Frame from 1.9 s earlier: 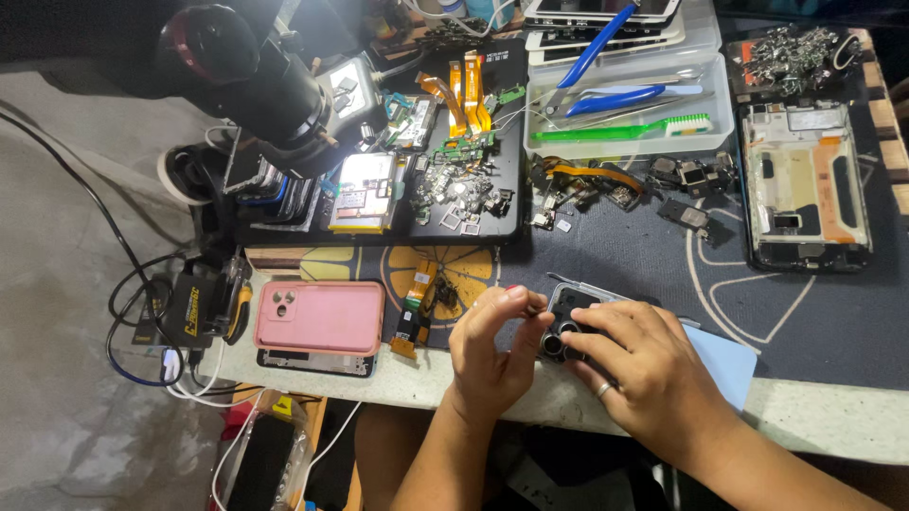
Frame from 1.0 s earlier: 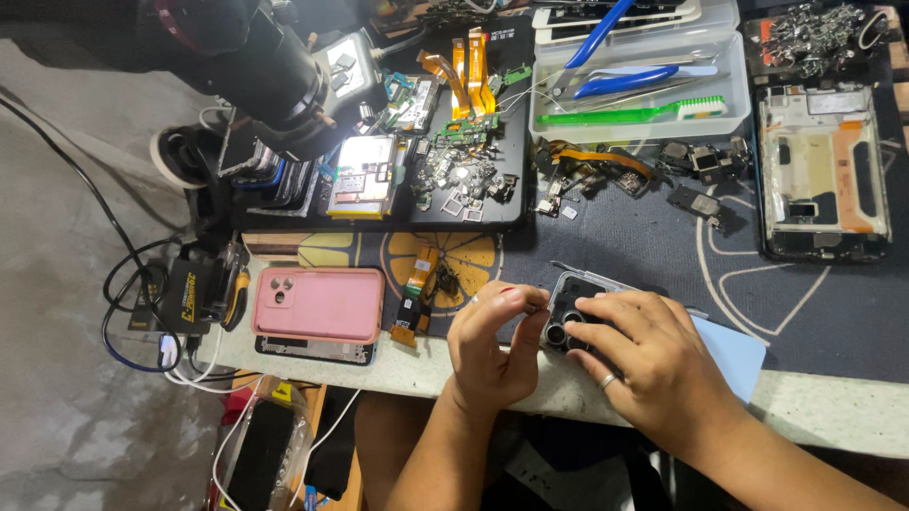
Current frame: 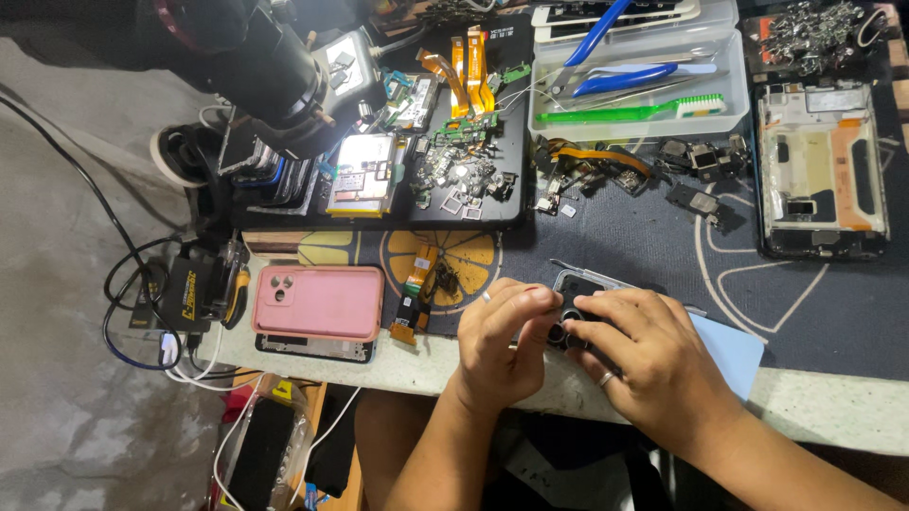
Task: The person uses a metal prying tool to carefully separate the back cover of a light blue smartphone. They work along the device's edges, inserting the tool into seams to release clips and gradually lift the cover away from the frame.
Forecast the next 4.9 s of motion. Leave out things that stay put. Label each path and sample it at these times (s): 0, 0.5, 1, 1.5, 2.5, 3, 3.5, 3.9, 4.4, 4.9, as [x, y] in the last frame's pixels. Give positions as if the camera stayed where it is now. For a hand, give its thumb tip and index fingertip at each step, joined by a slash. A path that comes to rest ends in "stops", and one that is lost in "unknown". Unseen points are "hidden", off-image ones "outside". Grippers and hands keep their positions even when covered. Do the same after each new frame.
red-capped precision screwdriver: [551, 305] [550, 301] [551, 305] [542, 306] [545, 304] [541, 297] [518, 296] [505, 306] [527, 313] [540, 313]
left hand: [550, 305]/[539, 292] [547, 303]/[537, 282] [564, 306]/[541, 289] [557, 301]/[529, 288] [563, 296]/[535, 279] [553, 293]/[529, 277] [540, 294]/[495, 279] [522, 298]/[472, 288] [550, 317]/[507, 299] [560, 318]/[528, 299]
right hand: [583, 361]/[572, 324] [583, 361]/[575, 326] [581, 360]/[577, 324] [579, 359]/[575, 323] [579, 357]/[573, 321] [580, 361]/[572, 324] [576, 358]/[573, 322] [573, 344]/[572, 305] [587, 358]/[578, 305] [588, 357]/[577, 306]

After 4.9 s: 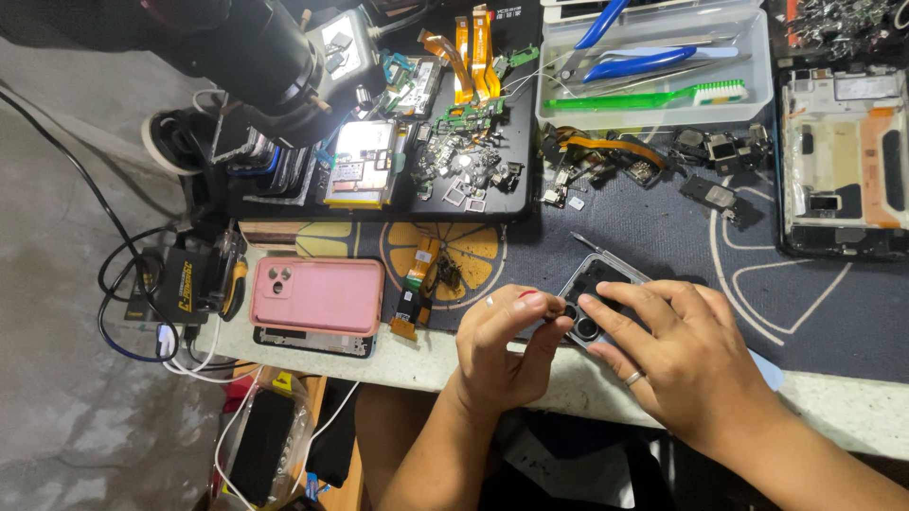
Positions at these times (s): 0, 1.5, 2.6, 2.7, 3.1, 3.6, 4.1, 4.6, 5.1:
right hand: [594, 354]/[584, 301] [601, 359]/[603, 342] stops

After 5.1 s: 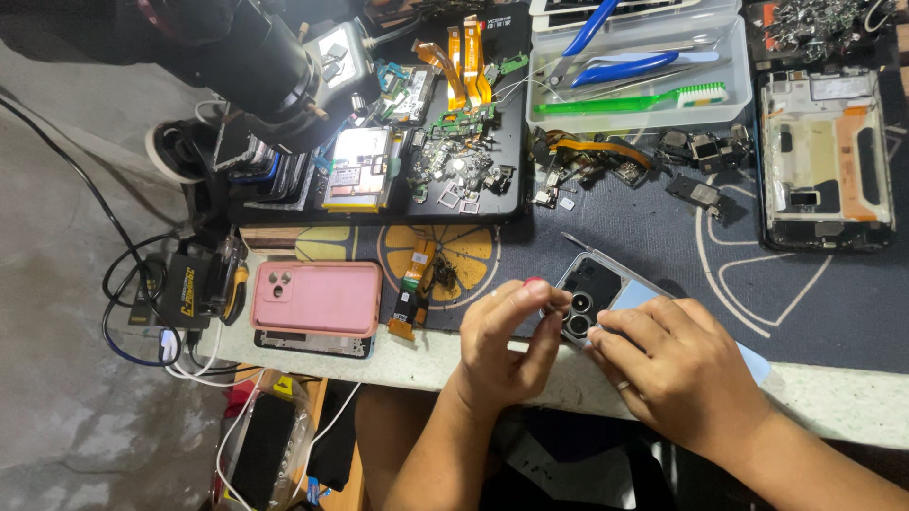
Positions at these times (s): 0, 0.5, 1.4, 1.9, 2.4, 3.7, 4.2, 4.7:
red-capped precision screwdriver: [548, 304] [538, 308] [556, 316] [550, 306] [525, 303] [513, 286] [506, 291] [495, 290]
left hand: [561, 311]/[537, 285] [569, 310]/[525, 293] [580, 315]/[548, 299] [562, 310]/[542, 287] [550, 310]/[496, 280] [532, 290]/[479, 279] [530, 297]/[471, 281] [520, 293]/[458, 280]
right hand: [602, 359]/[597, 335] [595, 357]/[598, 335] [595, 356]/[598, 336] [598, 357]/[598, 335] [593, 359]/[595, 334] [618, 385]/[621, 312] [618, 383]/[633, 324] [625, 396]/[635, 331]

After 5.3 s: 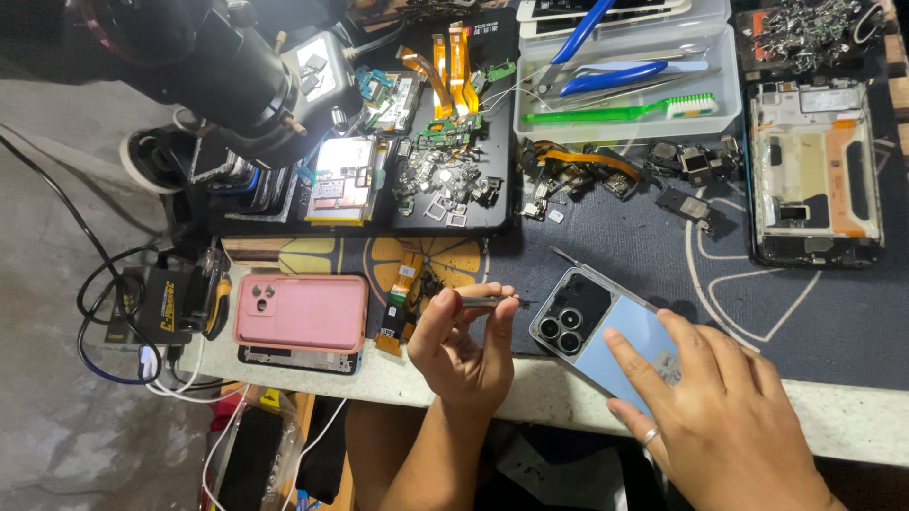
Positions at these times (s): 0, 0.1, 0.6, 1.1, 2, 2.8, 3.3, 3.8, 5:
red-capped precision screwdriver: [487, 301] [487, 303] [549, 322] [565, 321] [569, 322] [471, 314] [510, 316] [524, 320] [476, 295]
left hand: [509, 303]/[443, 292] [511, 307]/[445, 295] [559, 328]/[517, 318] [570, 324]/[550, 313] [573, 321]/[561, 315] [490, 311]/[437, 301] [523, 314]/[482, 306] [554, 314]/[519, 309] [491, 302]/[419, 291]

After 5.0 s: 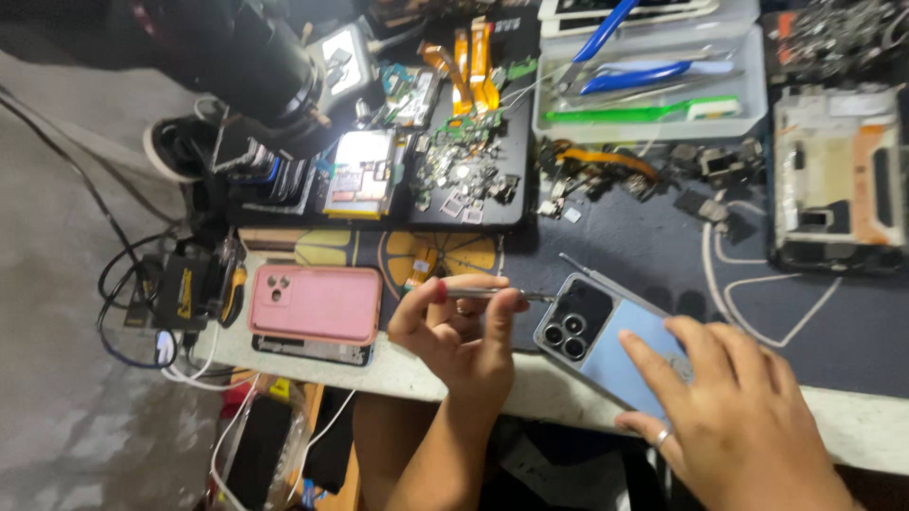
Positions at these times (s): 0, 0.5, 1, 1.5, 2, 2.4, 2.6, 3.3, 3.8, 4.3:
light blue smartphone: [636, 355] [628, 365] [637, 359] [637, 364] [637, 390] [635, 387] [638, 383] [639, 382] [622, 374] [624, 343]
red-capped precision screwdriver: [491, 294] [539, 284] [675, 259] [669, 249] stops
metal prying tool: [625, 292] [625, 292] [625, 292] [625, 292] [625, 292] [644, 339] [621, 331] [548, 301] [435, 343] [456, 339]
left hand: [508, 300]/[438, 287] [535, 296]/[497, 262] [674, 267]/[672, 253] [634, 263]/[635, 253] [612, 312]/[604, 313] [590, 320]/[595, 319] [555, 324]/[572, 319] [510, 323]/[527, 304] [512, 336]/[488, 325] [525, 335]/[508, 324]
right hand: [631, 424]/[637, 339] [640, 442]/[655, 361] [619, 439]/[644, 373] [634, 430]/[636, 350] [626, 425]/[619, 377] [627, 428]/[627, 380] [641, 448]/[639, 371] [659, 405]/[654, 348] [660, 401]/[649, 369] [676, 369]/[667, 340]

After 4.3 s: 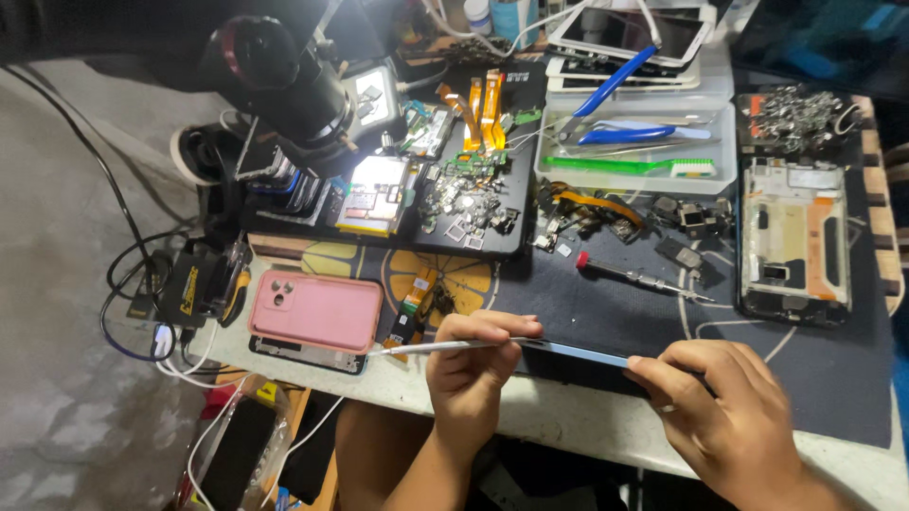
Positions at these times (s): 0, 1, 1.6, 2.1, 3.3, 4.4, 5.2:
metal prying tool: [454, 345] [468, 356] [471, 354] [473, 308] [488, 339] [458, 270] [482, 266]
left hand: [515, 347]/[500, 336] [542, 373]/[530, 368] [540, 377]/[531, 374] [470, 357]/[473, 319] [524, 314]/[514, 305] [495, 307]/[487, 294] [521, 309]/[508, 296]
right hand: [646, 388]/[639, 359] [633, 393]/[647, 371] [635, 407]/[668, 377] [635, 406]/[658, 380] [626, 383]/[612, 346] [623, 348]/[603, 339] [617, 349]/[609, 342]

